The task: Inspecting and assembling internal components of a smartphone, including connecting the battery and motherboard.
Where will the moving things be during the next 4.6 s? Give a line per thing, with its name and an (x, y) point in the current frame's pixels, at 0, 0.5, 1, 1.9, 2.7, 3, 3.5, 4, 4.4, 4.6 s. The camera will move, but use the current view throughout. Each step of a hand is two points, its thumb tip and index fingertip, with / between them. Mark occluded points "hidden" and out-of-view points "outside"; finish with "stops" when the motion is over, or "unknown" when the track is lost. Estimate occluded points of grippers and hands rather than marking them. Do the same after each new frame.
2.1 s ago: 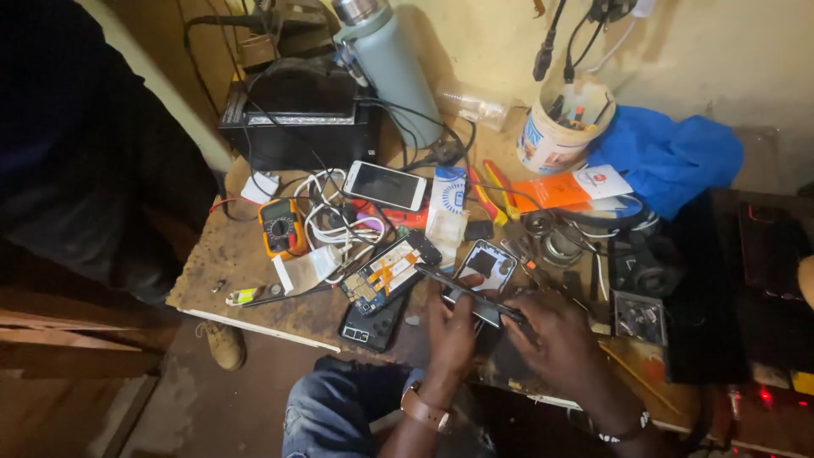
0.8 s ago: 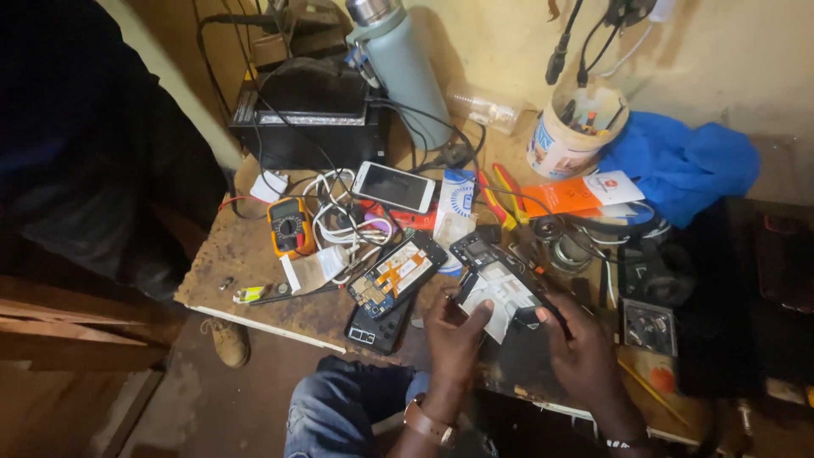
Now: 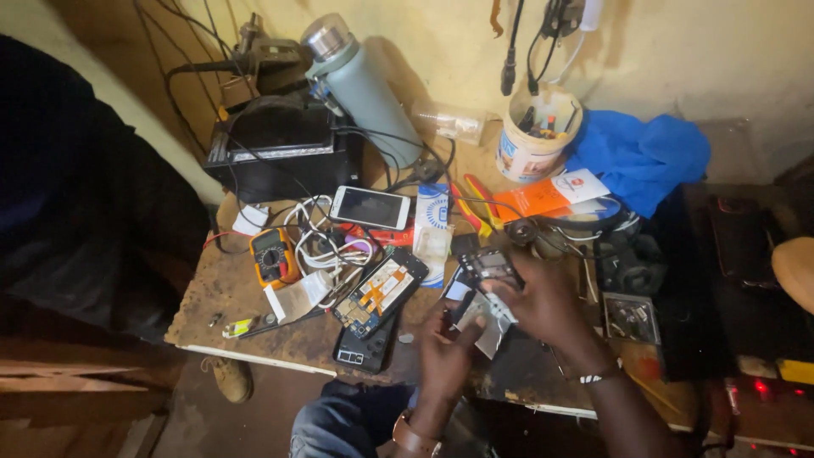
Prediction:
black phone chassis with beige battery bay: (495, 282) (535, 260) (508, 289) (515, 291) stops
phone battery with white label: (483, 321) (476, 334) (441, 364) (457, 330) (471, 293) (449, 336) outside outside outside outside
opened phone with blue motherboard and orange flex cables: (380, 293) (380, 293) (380, 293) (382, 289) (367, 279) (379, 311) outside outside outside outside
left hand: (480, 319)/(469, 312) (468, 335)/(452, 335) (434, 357)/(422, 356) (398, 325)/(350, 283) (334, 280)/(329, 273) (358, 259)/(363, 265) outside/(381, 432) outside outside outside
right hand: (483, 281)/(484, 245) (524, 245)/(538, 231) (519, 279)/(535, 250) (471, 342)/(451, 324) (470, 294)/(463, 277) (446, 340)/(440, 321) outside/(521, 456) outside outside outside

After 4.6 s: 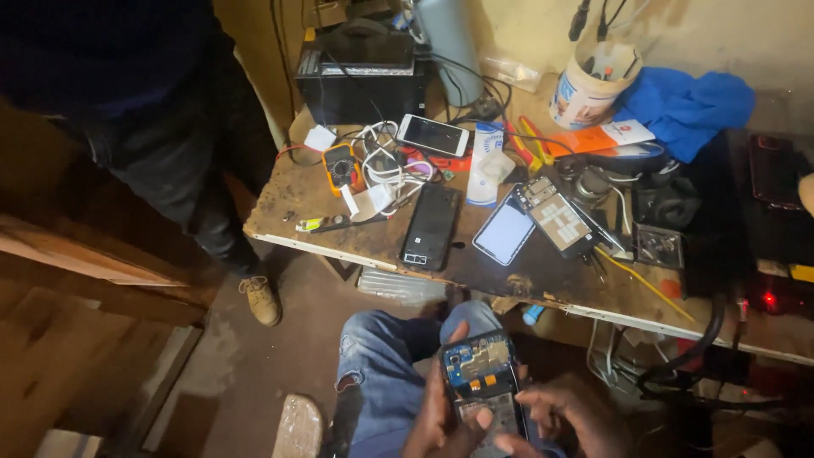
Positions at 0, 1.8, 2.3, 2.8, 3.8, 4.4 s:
phone battery with white label: (491, 424) (509, 442) hidden hidden (485, 285) (483, 279)
opened phone with blue motherboard and orange flex cables: (486, 397) (492, 423) (488, 430) (485, 361) (479, 264) (478, 264)
left hand: (487, 412)/(464, 330) (497, 379)/(541, 413) (459, 396)/(516, 417) (496, 385)/(466, 324) (480, 275)/(479, 248) (479, 272)/(478, 248)
right hand: (505, 437)/(518, 394) (531, 423)/(525, 407) (527, 419)/(540, 408) (515, 353)/(520, 338) (497, 266)/(506, 259) (496, 266)/(500, 261)

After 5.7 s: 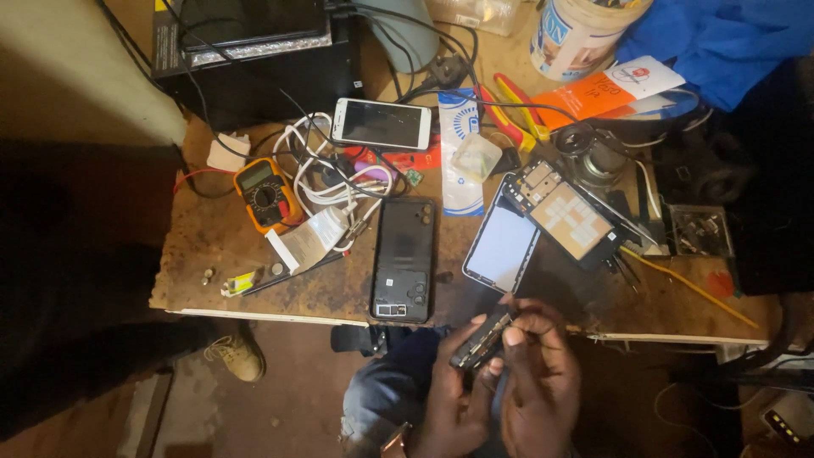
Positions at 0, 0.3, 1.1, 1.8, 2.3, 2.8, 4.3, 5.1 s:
opened phone with blue motherboard and orange flex cables: (485, 342) (484, 348) (485, 350) (480, 332) (472, 331) (477, 334) (465, 333) (466, 343)
left hand: (490, 368)/(476, 324) (489, 371)/(478, 331) (489, 371)/(476, 332) (487, 352)/(469, 295) (471, 340)/(458, 283) (475, 345)/(462, 289) (463, 339)/(458, 294) (477, 374)/(461, 326)
right hand: (513, 336)/(513, 333) (512, 334)/(511, 331) (510, 337)/(514, 317) (513, 325)/(521, 305) (477, 400)/(517, 355) (488, 408)/(522, 348) (502, 338)/(508, 327) (497, 336)/(497, 336)

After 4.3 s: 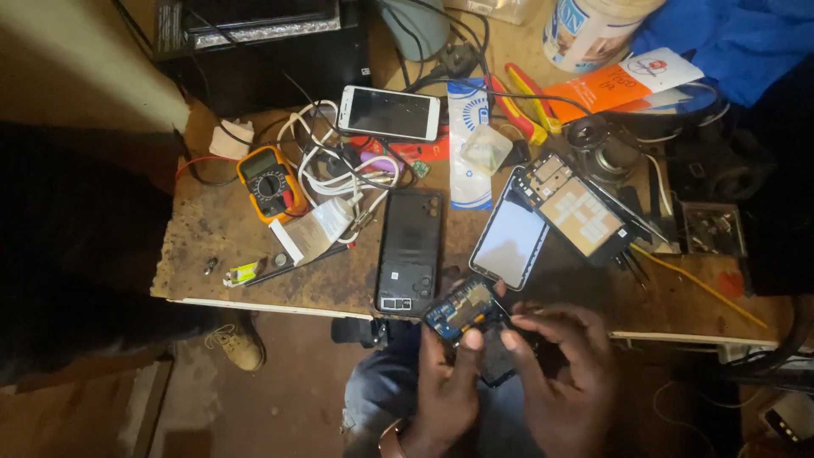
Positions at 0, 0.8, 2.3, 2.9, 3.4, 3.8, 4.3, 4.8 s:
left hand: (474, 333)/(468, 287) (486, 369)/(469, 319) (464, 330)/(441, 282) (479, 337)/(453, 286) (494, 357)/(472, 308) (495, 362)/(477, 321) (492, 356)/(472, 313) (488, 354)/(469, 309)
right hand: (512, 332)/(519, 321) (508, 331)/(508, 330) (476, 370)/(514, 323) (496, 366)/(527, 322) (518, 329)/(516, 323) (516, 333)/(532, 311) (511, 326)/(512, 318) (505, 343)/(504, 315)

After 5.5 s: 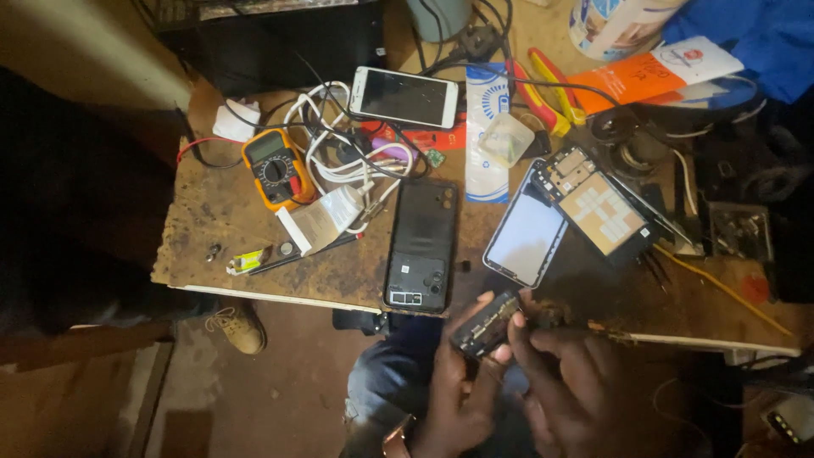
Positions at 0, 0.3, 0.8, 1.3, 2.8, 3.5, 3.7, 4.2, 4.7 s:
opened phone with blue motherboard and orange flex cables: (491, 327) (493, 330) (496, 332) (503, 345) (510, 347) stops
left hand: (502, 354)/(486, 306) (505, 356)/(488, 306) (507, 360)/(491, 312) (515, 370)/(510, 316) (510, 361)/(496, 300) (509, 355)/(493, 290) (511, 356)/(491, 287) (510, 352)/(490, 283) (514, 358)/(498, 290)
right hand: (534, 384)/(516, 325) (545, 375)/(524, 329) (567, 361)/(563, 313) (537, 346)/(516, 330) (537, 335)/(517, 319) (538, 329)/(522, 312) (533, 328)/(523, 318) (549, 331)/(531, 312) (534, 332)/(521, 325)

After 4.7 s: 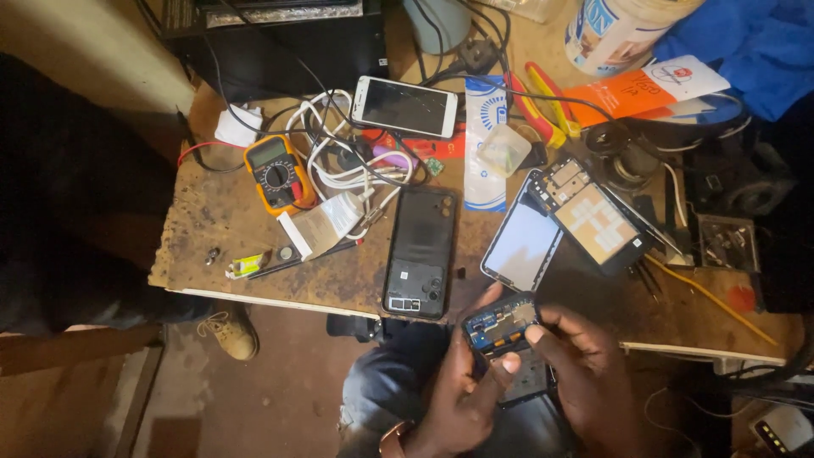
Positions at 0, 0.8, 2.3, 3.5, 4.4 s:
phone battery with white label: (523, 375) (522, 384) (566, 367) (581, 326) (576, 318)
opened phone with blue motherboard and orange flex cables: (511, 345) (513, 347) (542, 360) (563, 327) (560, 319)
left hand: (511, 356)/(495, 291) (507, 357)/(489, 282) (522, 390)/(528, 315) (527, 368)/(533, 357) (524, 350)/(531, 351)
right hand: (530, 333)/(517, 326) (505, 341)/(497, 312) (595, 360)/(573, 324) (597, 315)/(568, 299) (597, 308)/(574, 288)

